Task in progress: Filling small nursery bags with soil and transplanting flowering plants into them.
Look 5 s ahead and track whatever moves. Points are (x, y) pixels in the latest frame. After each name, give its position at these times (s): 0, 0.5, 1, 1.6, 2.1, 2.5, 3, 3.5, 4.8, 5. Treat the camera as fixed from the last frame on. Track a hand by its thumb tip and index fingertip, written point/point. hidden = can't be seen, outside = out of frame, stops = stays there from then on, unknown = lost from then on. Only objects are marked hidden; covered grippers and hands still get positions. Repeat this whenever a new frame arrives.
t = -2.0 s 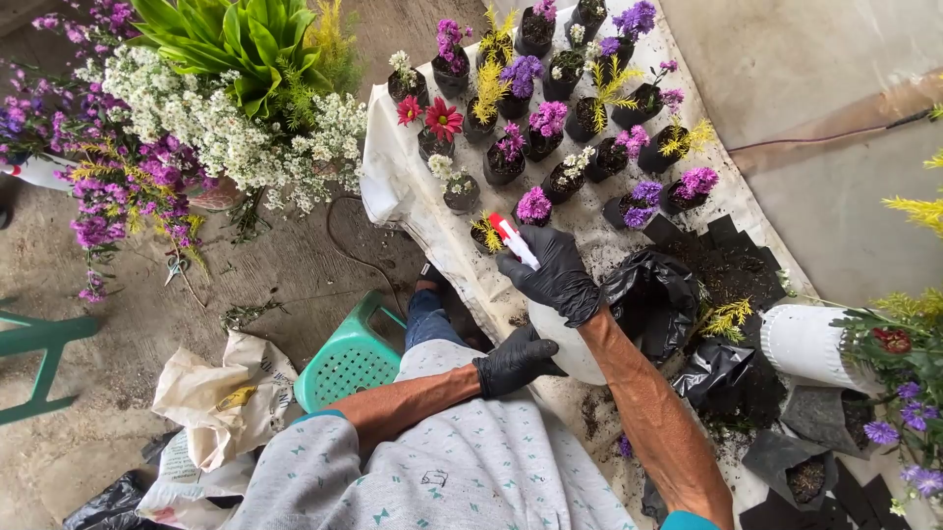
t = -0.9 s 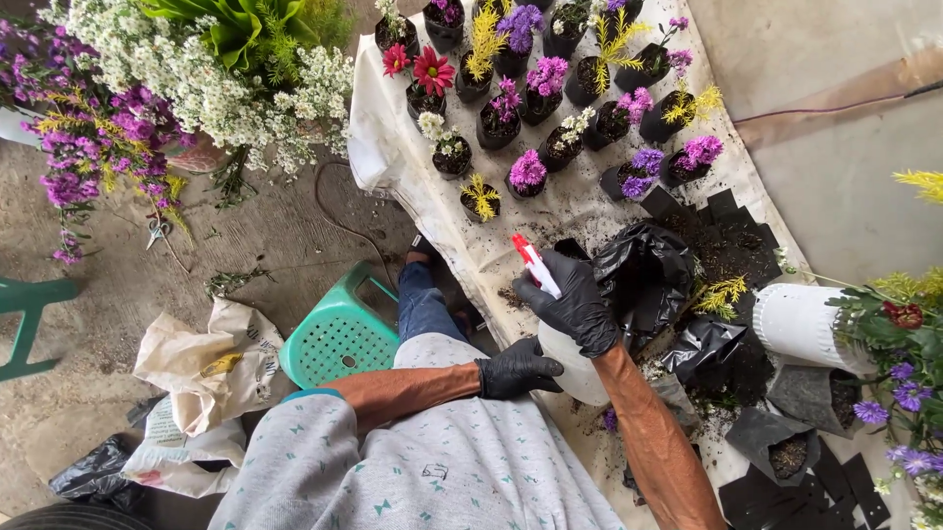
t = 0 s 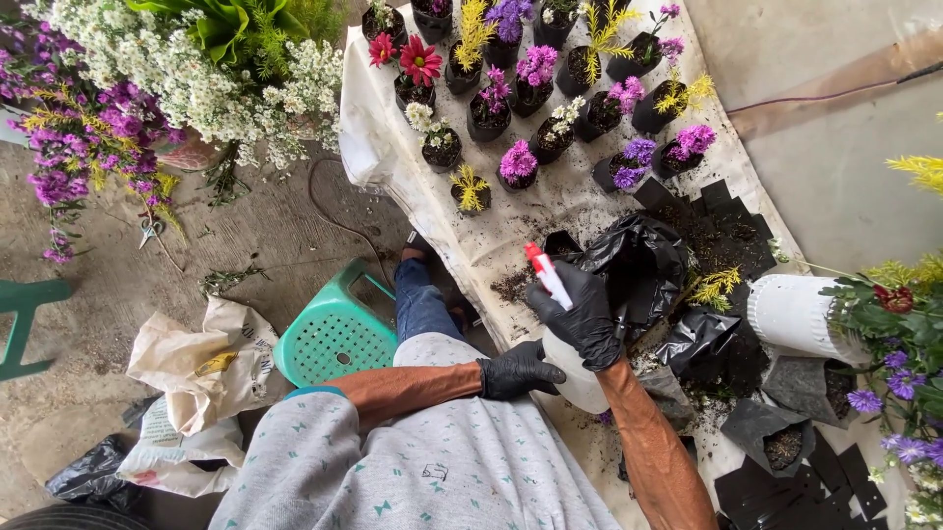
white spray bottle with red nozzle: (573, 353) (575, 349) (570, 339) (577, 345) (570, 341) (552, 325) (536, 306) (517, 266) (597, 261) (600, 272)
left hand: (570, 379)/(577, 356) (569, 375)/(575, 352) (566, 363)/(572, 341) (575, 368)/(580, 353) (572, 368)/(578, 348) (555, 352)/(563, 326) (538, 336)/(545, 311) (521, 296)/(526, 271) (587, 285)/(591, 265) (584, 295)/(590, 279)
right hand: (528, 292)/(535, 291) (543, 282)/(551, 278) (535, 266)/(545, 269) (546, 272)/(556, 275) (527, 277)/(531, 276) (505, 264)/(513, 269) (479, 243)/(488, 241) (460, 197)/(475, 203) (597, 164)/(610, 167) (610, 177)/(622, 181)

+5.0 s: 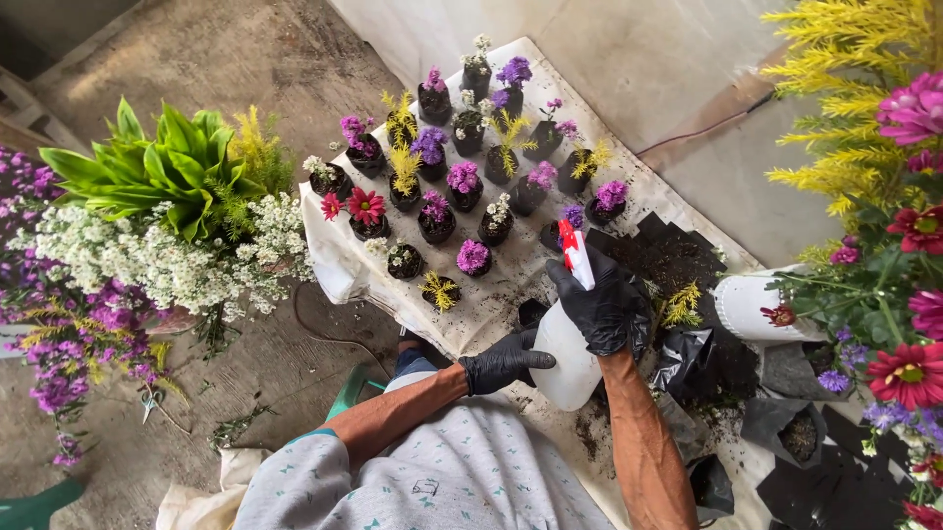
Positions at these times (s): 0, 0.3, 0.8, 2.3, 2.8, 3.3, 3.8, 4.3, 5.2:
white spray bottle with red nozzle: (567, 340) (580, 359) (595, 383) (576, 425) (542, 399) (520, 365) (547, 343) (571, 329) (603, 379)
left hand: (562, 363)/(565, 343) (575, 382)/(576, 362) (583, 401)/(580, 383) (586, 458)/(590, 412) (555, 423)/(550, 377) (533, 390)/(526, 346) (551, 371)/(552, 332) (571, 355)/(574, 321) (597, 405)/(601, 378)
right hand: (546, 262)/(557, 262) (579, 283)/(591, 290) (602, 300)/(612, 311) (537, 371)/(546, 373) (486, 362)/(495, 359) (470, 316)/(481, 314) (517, 280)/(528, 277) (547, 256)/(558, 256) (606, 305)/(615, 314)

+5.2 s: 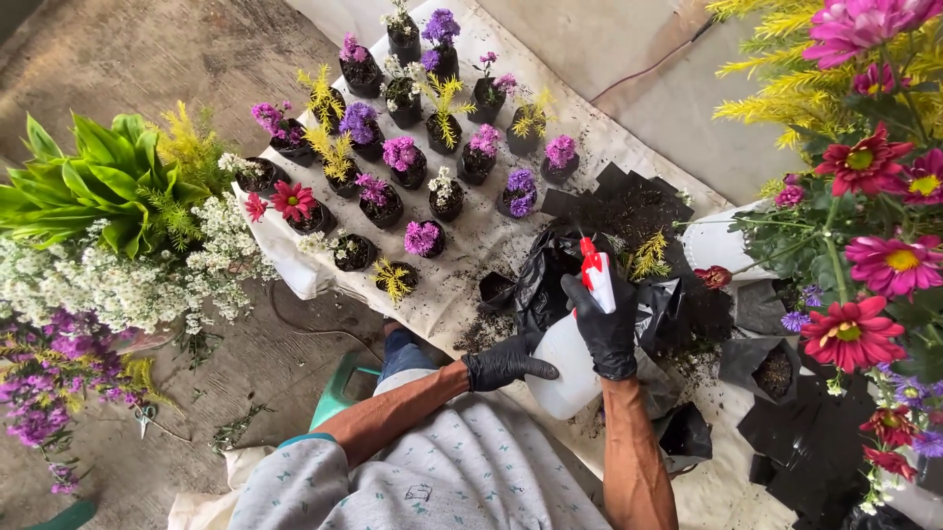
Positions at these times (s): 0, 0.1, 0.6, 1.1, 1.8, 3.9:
white spray bottle with red nozzle: (570, 352) (565, 345) (536, 289) (496, 259) (488, 331) outside
left hand: (568, 378)/(572, 349) (563, 369)/(568, 338) (536, 308)/(539, 287) (498, 276)/(501, 258) (499, 349)/(493, 316) outside
right hand: (565, 276)/(574, 284) (552, 273)/(563, 263) (507, 215)/(519, 216) (448, 182)/(458, 178) (414, 291)/(422, 284) outside

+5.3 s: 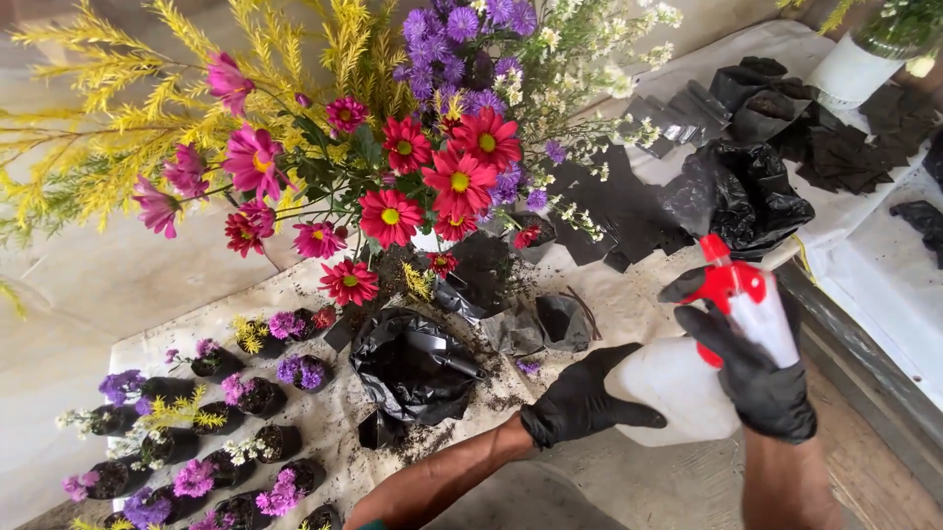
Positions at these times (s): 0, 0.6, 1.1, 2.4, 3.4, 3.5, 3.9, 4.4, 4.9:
white spray bottle with red nozzle: (698, 374) (668, 292) (598, 296) (387, 475) (613, 409) (636, 396) (715, 297) (685, 229) (725, 298)
left hand: (663, 423)/(661, 357) (649, 363)/(633, 274) (579, 373)/(568, 289) (402, 511)/(400, 435) (596, 468)/(585, 388) (616, 453)/(616, 377) (706, 369)/(700, 292) (692, 293)/(679, 243) (707, 351)/(709, 323)
right hand: (676, 309)/(677, 293) (608, 225)/(622, 205) (524, 249)/(519, 199) (330, 432)/(338, 418) (565, 336)/(577, 318) (575, 317)/(577, 296) (612, 202)/(629, 195) (550, 165)/(561, 153) (672, 192)/(671, 159)

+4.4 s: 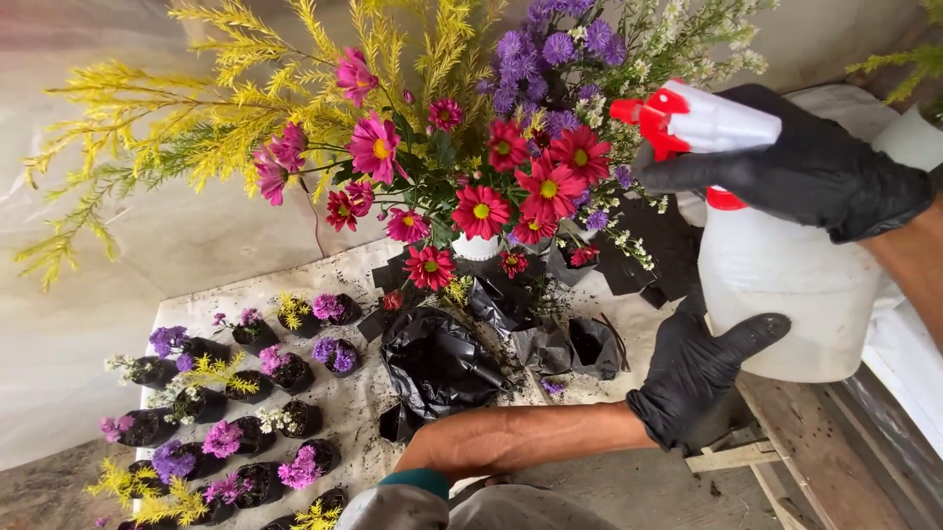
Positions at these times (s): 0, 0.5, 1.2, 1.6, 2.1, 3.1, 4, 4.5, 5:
white spray bottle with red nozzle: (778, 259) (802, 334) (754, 379) (734, 383) (752, 375) (701, 271) (472, 380) (416, 383) (614, 430)
left hand: (781, 321)/(763, 274) (779, 383)/(776, 359) (732, 413)/(725, 384) (712, 416)/(705, 379) (736, 421)/(724, 358) (688, 340)/(661, 279) (506, 415)/(495, 355) (451, 420)/(437, 358) (583, 498)/(589, 392)
right hand: (650, 184)/(660, 174) (760, 225)/(760, 195) (772, 300)/(774, 291) (778, 336)/(742, 314) (717, 298)/(713, 278) (639, 196)/(647, 185) (325, 363)/(341, 352) (268, 368)/(290, 365) (601, 338)/(589, 329)

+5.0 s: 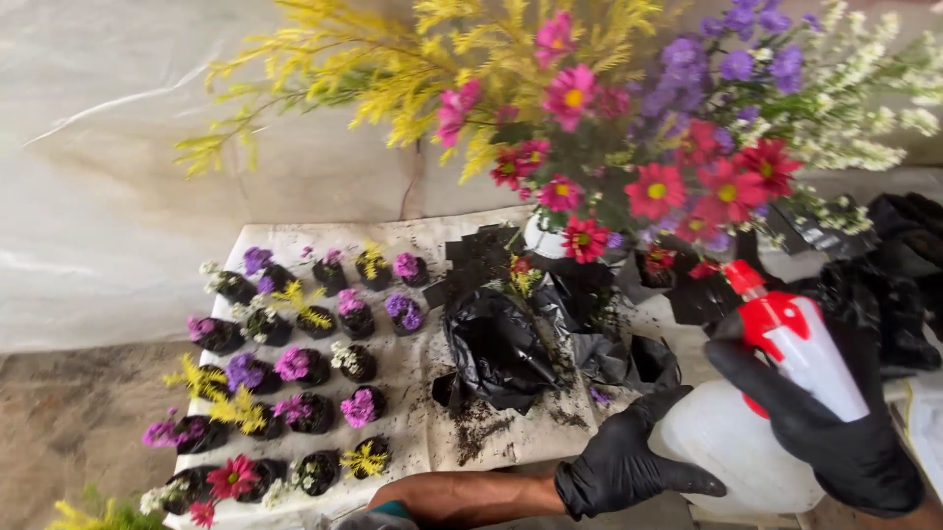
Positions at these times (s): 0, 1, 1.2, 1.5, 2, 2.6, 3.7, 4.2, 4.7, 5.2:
white spray bottle with red nozzle: (744, 428) (711, 455) (635, 435) (551, 430) (504, 437) (534, 375) (748, 342) (736, 338) stops
left hand: (714, 480)/(704, 392) (678, 480)/(675, 426) (634, 479)/(616, 419) (578, 459)/(556, 426) (542, 455)/(509, 421) (540, 393)/(516, 345) (560, 408)/(549, 384) (555, 413)/(547, 398) (525, 404)/(524, 395) (451, 385)/(430, 387)
right hand: (750, 340)/(732, 329) (733, 398)/(714, 381) (662, 379)/(630, 364) (482, 410)/(486, 398) (435, 436)/(440, 432) (515, 364)/(513, 348) (762, 302)/(776, 304) (742, 309)/(795, 294) (733, 349)/(778, 330) (735, 357)/(749, 351)

